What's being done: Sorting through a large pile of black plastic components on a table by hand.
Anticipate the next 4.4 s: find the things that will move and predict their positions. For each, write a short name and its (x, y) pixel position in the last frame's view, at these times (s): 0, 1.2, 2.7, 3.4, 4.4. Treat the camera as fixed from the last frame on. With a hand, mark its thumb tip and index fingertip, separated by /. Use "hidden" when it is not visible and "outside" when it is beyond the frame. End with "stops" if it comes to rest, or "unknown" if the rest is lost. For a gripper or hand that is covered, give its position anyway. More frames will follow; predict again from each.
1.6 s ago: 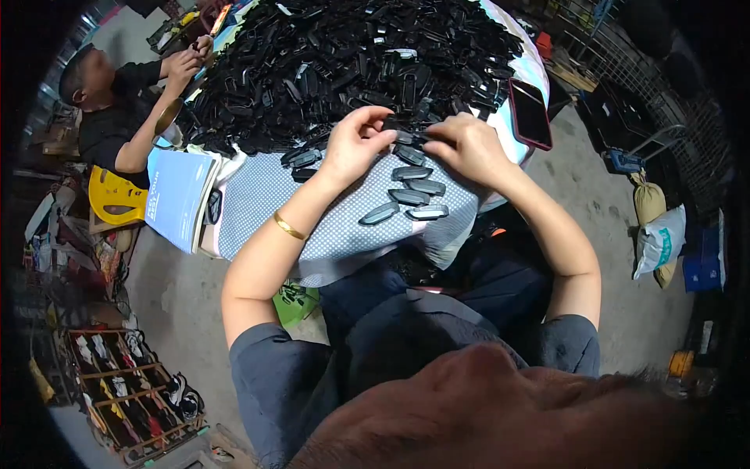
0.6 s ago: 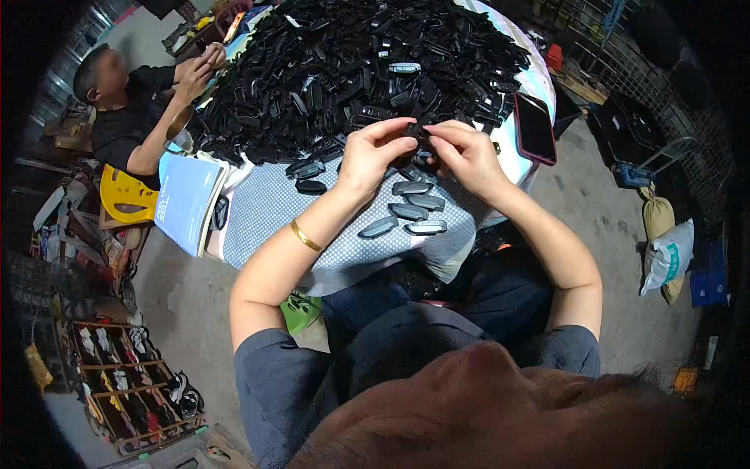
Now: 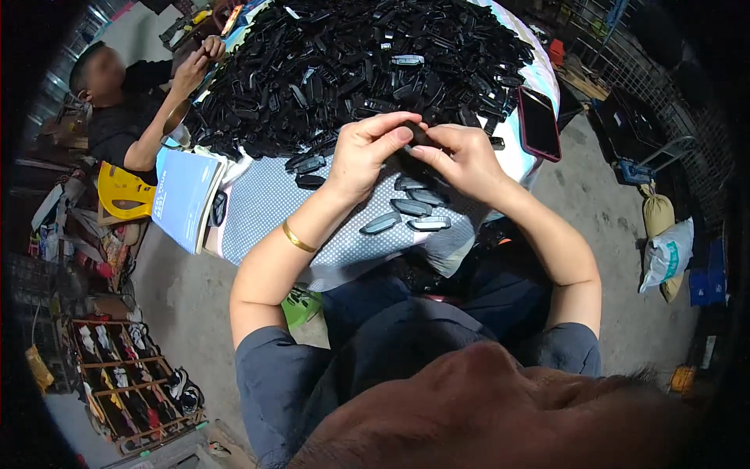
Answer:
black plastic shell: (415, 134) (461, 189) stops
black plastic shell: hidden (408, 148) (410, 128) (409, 127) (384, 127)
left hand: (409, 133)/(418, 120) (393, 125)/(400, 114) (409, 145)/(409, 124) (397, 132)/(405, 115) (398, 137)/(402, 123)
right hand: (412, 158)/(422, 141) (432, 102)/(412, 85) (427, 117)/(417, 109) (408, 141)/(419, 129) (396, 170)/(401, 103)

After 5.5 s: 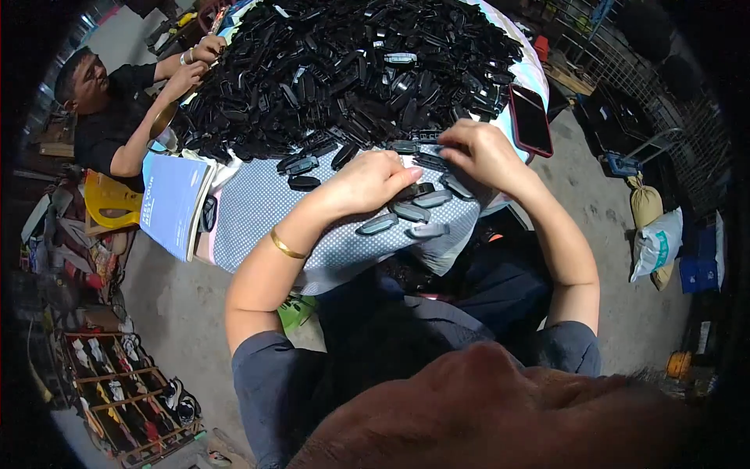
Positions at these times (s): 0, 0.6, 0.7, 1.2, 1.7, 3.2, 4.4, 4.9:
black plastic shell: (429, 162) (425, 163) (415, 156) (397, 130) (407, 129) (423, 182) stops
left hand: (413, 174)/(400, 178) (422, 169)/(419, 152) (419, 168)/(411, 148) (400, 131)/(405, 120) (401, 141)/(401, 122) (401, 161)/(407, 137) (392, 130)/(390, 110) (386, 123)/(392, 106)
right hand: (446, 152)/(445, 140) (423, 91)/(409, 75) (415, 85)/(398, 69) (415, 76)/(395, 68) (424, 127)/(411, 117) (438, 169)/(438, 154) (405, 117)/(401, 103) (404, 135)/(402, 120)

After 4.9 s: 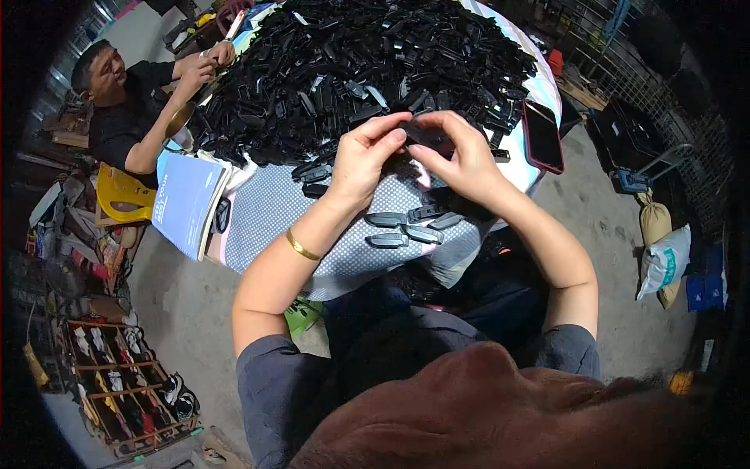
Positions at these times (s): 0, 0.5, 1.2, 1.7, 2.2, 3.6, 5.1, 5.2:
black plastic shell: (416, 132) (423, 152) hidden hidden hidden hidden hidden hidden
black plastic shell: hidden hidden hidden (382, 137) (374, 121) (409, 134) (430, 190) (430, 198)
left hand: (403, 135)/(409, 119) (411, 149)/(422, 137) (396, 153)/(405, 141) (395, 145)/(387, 130) (386, 130)/(377, 115) (413, 148)/(410, 120) (394, 149)/(395, 137) (384, 158)/(384, 147)
right hand: (420, 148)/(419, 133) (418, 171)/(424, 159) (426, 160)/(422, 141) (408, 109)/(388, 89) (380, 99)/(363, 74) (423, 139)/(422, 134) (437, 199)/(435, 183) (440, 211)/(435, 194)

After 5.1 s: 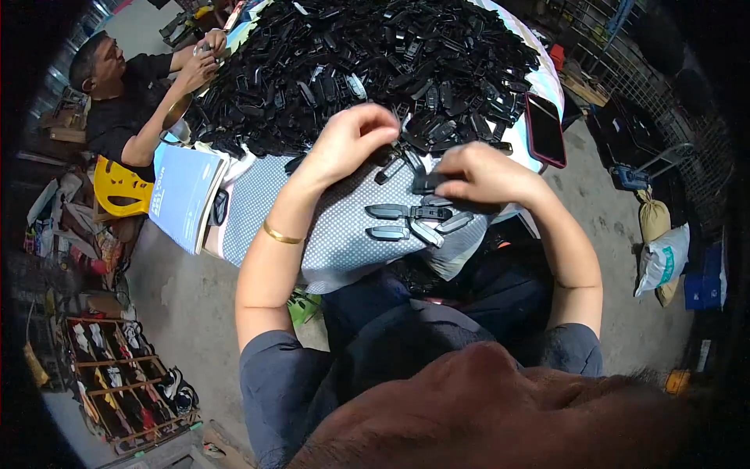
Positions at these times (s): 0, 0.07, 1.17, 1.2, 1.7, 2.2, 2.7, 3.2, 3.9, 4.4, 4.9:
black plastic shell: hidden hidden (415, 129) (417, 129) (414, 135) (421, 218) stops
black plastic shell: hidden hidden hidden hidden hidden hidden (411, 138) (414, 126) (416, 129) (418, 140) (435, 201)
left hand: (394, 140)/(396, 128) (384, 149)/(385, 138) (402, 132)/(408, 118) (405, 132)/(410, 117) (405, 131)/(416, 117) (374, 155)/(382, 133) (397, 135)/(398, 118) (406, 135)/(409, 115) (406, 132)/(409, 111) (405, 134)/(417, 121) (387, 152)/(400, 134)
right hand: (438, 191)/(436, 175) (442, 204)/(436, 186) (420, 149)/(427, 132) (421, 149)/(428, 132) (406, 156)/(413, 145) (408, 179)/(402, 163) (431, 148)/(422, 114) (425, 139)/(422, 114) (418, 145)/(427, 121) (413, 157)/(421, 145) (429, 130)/(427, 117)

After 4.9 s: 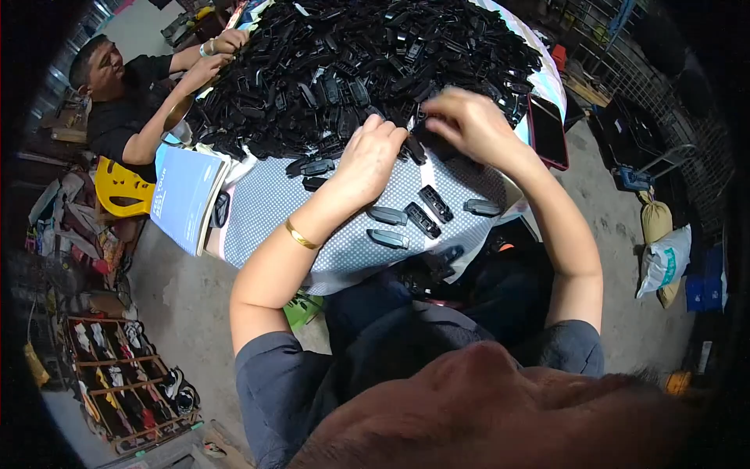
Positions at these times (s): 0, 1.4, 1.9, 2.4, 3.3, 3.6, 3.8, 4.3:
black plastic shell: hidden (413, 124) (414, 128) (412, 138) (434, 205) stops
left hand: (388, 154)/(401, 137) (406, 134)/(405, 113) (405, 136)/(406, 114) (403, 133)/(415, 119) (410, 165)/(415, 145) (404, 163)/(408, 147) (401, 162)/(410, 152) (421, 165)/(419, 142)
right hand: (430, 133)/(427, 120) (424, 139)/(425, 120) (423, 145)/(425, 124) (411, 156)/(418, 141) (445, 221)/(435, 201) (448, 61)/(443, 50) (438, 30)/(427, 15) (427, 66)/(422, 36)

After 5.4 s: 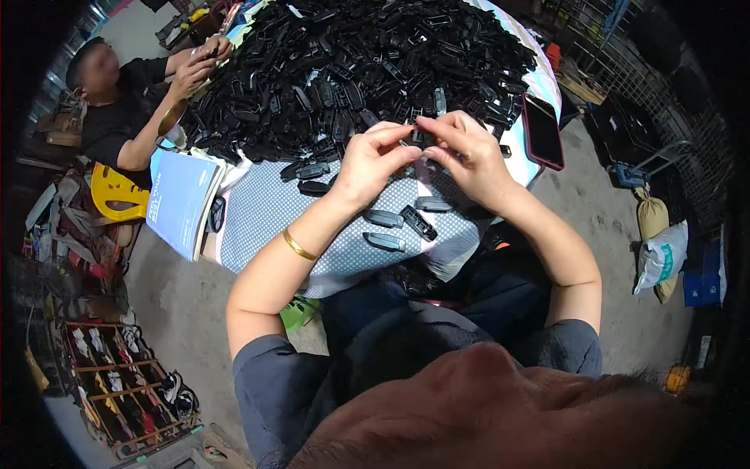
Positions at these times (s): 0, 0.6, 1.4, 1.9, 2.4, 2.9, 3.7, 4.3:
black plastic shell: (417, 138) (423, 143) (431, 163) stops
black plastic shell: hidden hidden hidden hidden (393, 119) (412, 130) (427, 134) (422, 136)
left hand: (413, 152)/(415, 132) (422, 156)/(417, 135) (420, 153)/(430, 142) (409, 153)/(412, 129) (393, 127)/(394, 111) (410, 144)/(411, 119) (414, 148)/(422, 134) (409, 145)/(414, 126)
right hand: (431, 154)/(425, 118) (427, 160)/(434, 140) (431, 184)/(444, 174) (424, 44)/(411, 33) (421, 49)/(413, 31) (425, 139)/(418, 116) (434, 135)/(424, 120) (433, 138)/(429, 128)

